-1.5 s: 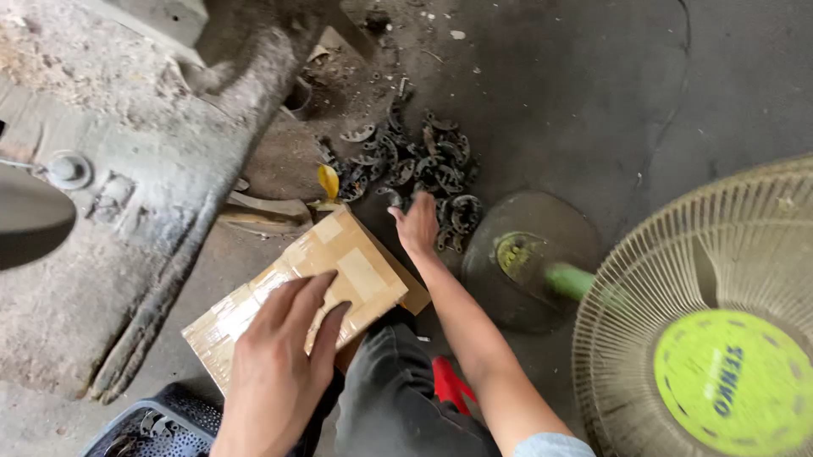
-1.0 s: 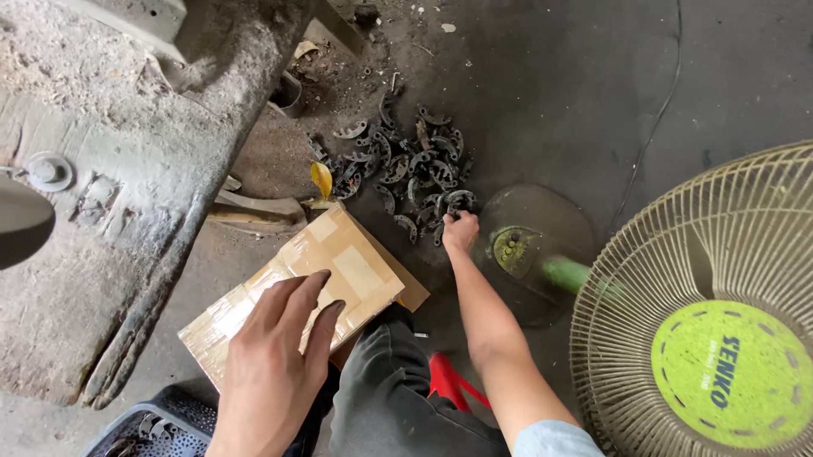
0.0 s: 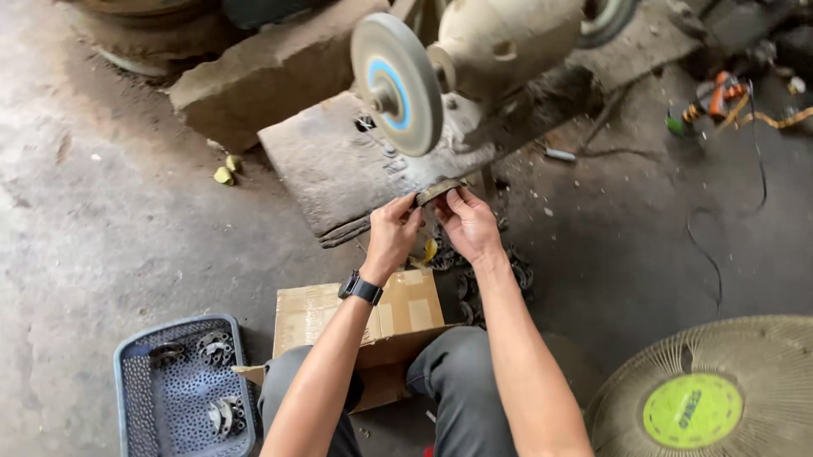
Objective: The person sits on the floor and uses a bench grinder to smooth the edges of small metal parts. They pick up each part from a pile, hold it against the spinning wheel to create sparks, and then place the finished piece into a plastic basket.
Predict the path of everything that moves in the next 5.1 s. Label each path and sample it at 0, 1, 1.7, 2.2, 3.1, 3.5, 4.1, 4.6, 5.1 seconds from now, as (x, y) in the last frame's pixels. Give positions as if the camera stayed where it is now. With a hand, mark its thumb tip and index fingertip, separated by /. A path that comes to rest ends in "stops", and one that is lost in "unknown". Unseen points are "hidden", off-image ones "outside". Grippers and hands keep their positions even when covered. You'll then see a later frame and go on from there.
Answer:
curved metal brake shoe: (436, 192) (407, 173) (411, 176) (400, 177) (407, 181) (387, 176) stops
left hand: (421, 209)/(417, 192) (408, 181)/(405, 172) (407, 184)/(405, 175) (396, 191)/(395, 181) (408, 188)/(404, 180) (374, 195)/(373, 184) (385, 197)/(383, 193) (387, 190)/(386, 180) (377, 197)/(375, 184)
right hand: (452, 191)/(444, 187) (438, 180)/(431, 174) (435, 180)/(430, 175) (422, 179)/(418, 172) (438, 181)/(434, 174) (405, 177)/(398, 174) (409, 180)/(402, 178) (414, 180)/(409, 173) (407, 184)/(401, 180)

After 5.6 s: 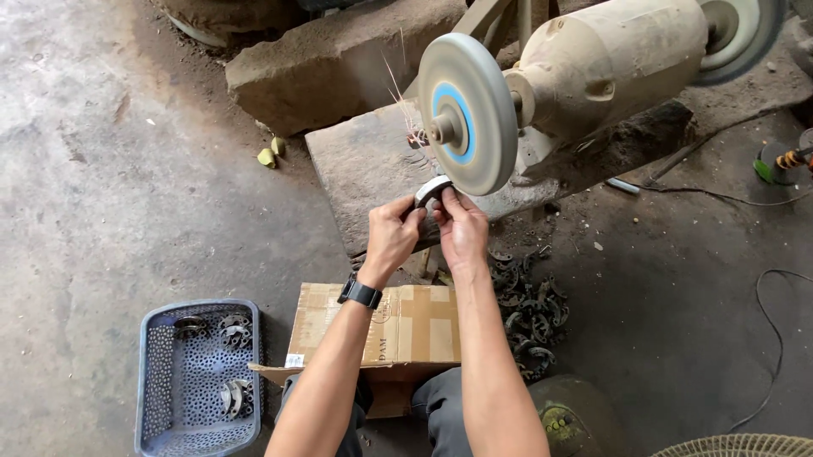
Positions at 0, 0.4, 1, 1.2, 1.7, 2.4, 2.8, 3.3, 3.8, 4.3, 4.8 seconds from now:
curved metal brake shoe: (432, 189) (425, 191) (421, 190) (421, 189) (420, 193) (420, 190) (406, 190) (423, 190) stops
left hand: (421, 209)/(420, 205) (419, 205)/(417, 191) (407, 208)/(408, 195) (406, 208)/(406, 192) (409, 208)/(408, 193) (409, 205)/(408, 189) (387, 205)/(386, 191) (411, 208)/(411, 193) (410, 206)/(407, 193) (400, 209)/(399, 194) (412, 206)/(413, 191)
right hand: (451, 191)/(447, 187) (450, 192)/(447, 185) (439, 193)/(433, 188) (438, 193)/(433, 189) (443, 195)/(438, 189) (443, 192)/(438, 187) (424, 194)/(418, 188) (442, 193)/(437, 188) (443, 194)/(439, 188) (437, 196)/(428, 193) (448, 196)/(443, 188)

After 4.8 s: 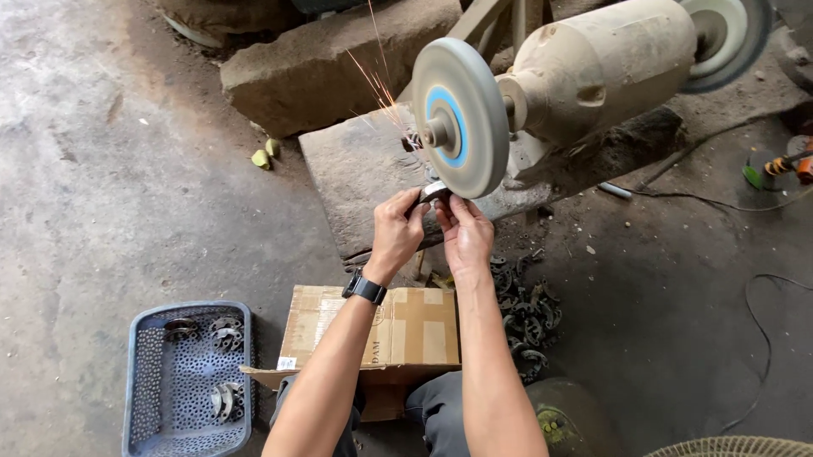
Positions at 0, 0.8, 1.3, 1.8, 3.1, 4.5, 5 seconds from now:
curved metal brake shoe: (432, 192) (437, 194) (452, 201) (456, 200) (465, 200) (445, 194) (467, 200)
left hand: (420, 206)/(422, 191) (415, 209)/(414, 194) (450, 215)/(447, 221) (457, 210)/(458, 201) (462, 209)/(461, 210) (428, 209)/(424, 197) (462, 212)/(463, 215)
right hand: (456, 197)/(451, 189) (453, 200)/(446, 194) (478, 195)/(475, 186) (490, 191)/(482, 182) (492, 195)/(484, 189) (464, 196)/(457, 187) (490, 194)/(485, 187)

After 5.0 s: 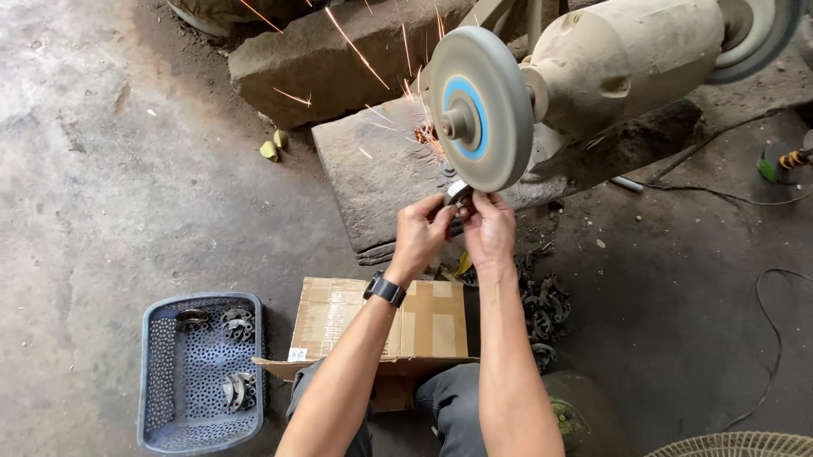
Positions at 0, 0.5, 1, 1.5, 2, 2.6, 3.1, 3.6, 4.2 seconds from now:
curved metal brake shoe: (457, 193) (459, 189) (429, 187) (444, 185) (418, 182) (429, 180) (433, 181) (448, 194) (429, 182)
left hand: (453, 206)/(454, 208) (456, 203)/(458, 204) (412, 206)/(412, 197) (440, 192)/(436, 180) (399, 199)/(397, 186) (415, 201)/(415, 194) (415, 198)/(416, 190) (443, 209)/(443, 217) (415, 203)/(411, 206)
right hand: (480, 187)/(476, 180) (484, 183)/(480, 174) (442, 193)/(436, 185) (469, 188)/(464, 178) (435, 185)/(429, 177) (444, 184)/(440, 178) (449, 183)/(443, 178) (470, 187)/(465, 185) (450, 184)/(444, 180)

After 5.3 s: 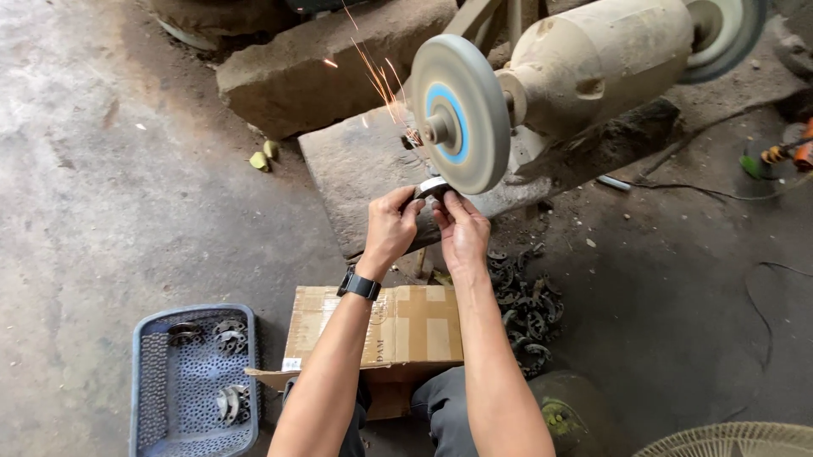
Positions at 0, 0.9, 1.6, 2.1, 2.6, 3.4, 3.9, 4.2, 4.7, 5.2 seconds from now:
curved metal brake shoe: (432, 188) (438, 201) (428, 190) (427, 193) (454, 202) (456, 201) (450, 191) (438, 195) stops
left hand: (417, 201)/(416, 190) (417, 216)/(418, 202) (415, 206)/(411, 194) (406, 208)/(404, 195) (449, 213)/(449, 218) (455, 207)/(458, 198) (435, 209)/(435, 202) (421, 212)/(418, 197) (425, 200)/(423, 190) (432, 206)/(431, 197)
right hand: (450, 194)/(445, 189) (454, 209)/(447, 201) (446, 195)/(441, 187) (442, 197)/(434, 192) (477, 194)/(473, 189) (486, 192)/(479, 187) (470, 188)/(464, 183) (454, 196)/(448, 191) (455, 190)/(449, 184) (464, 189)/(458, 183)

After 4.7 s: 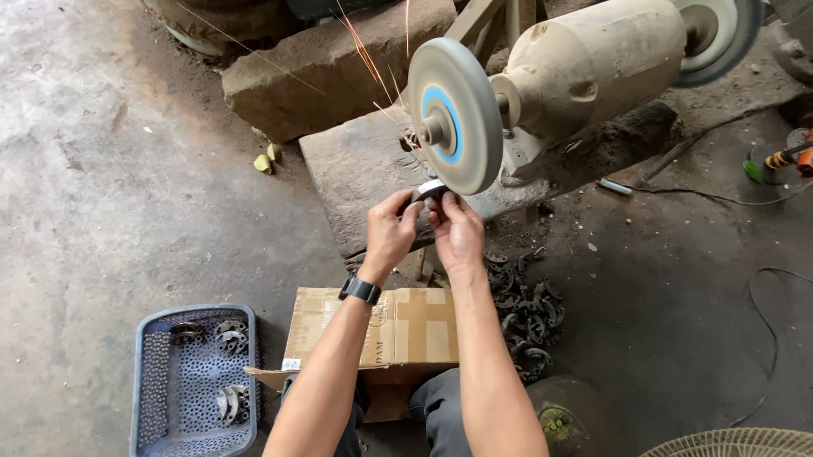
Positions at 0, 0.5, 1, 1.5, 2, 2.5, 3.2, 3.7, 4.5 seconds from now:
curved metal brake shoe: (429, 190) (434, 192) (413, 194) (411, 189) (451, 197) (440, 191) (441, 193) (445, 193) (416, 188)
left hand: (417, 203)/(415, 193) (424, 209)/(424, 200) (398, 214)/(400, 203) (399, 205)/(397, 193) (434, 200)/(436, 204) (427, 198)/(426, 208) (420, 211)/(419, 191) (421, 204)/(425, 183) (396, 205)/(395, 187)
right hand: (447, 193)/(441, 187) (456, 192)/(450, 185) (430, 197)/(424, 192) (433, 194)/(429, 187) (466, 205)/(458, 202) (457, 194)/(453, 192) (453, 199)/(448, 185) (462, 198)/(453, 192) (435, 192)/(429, 183)

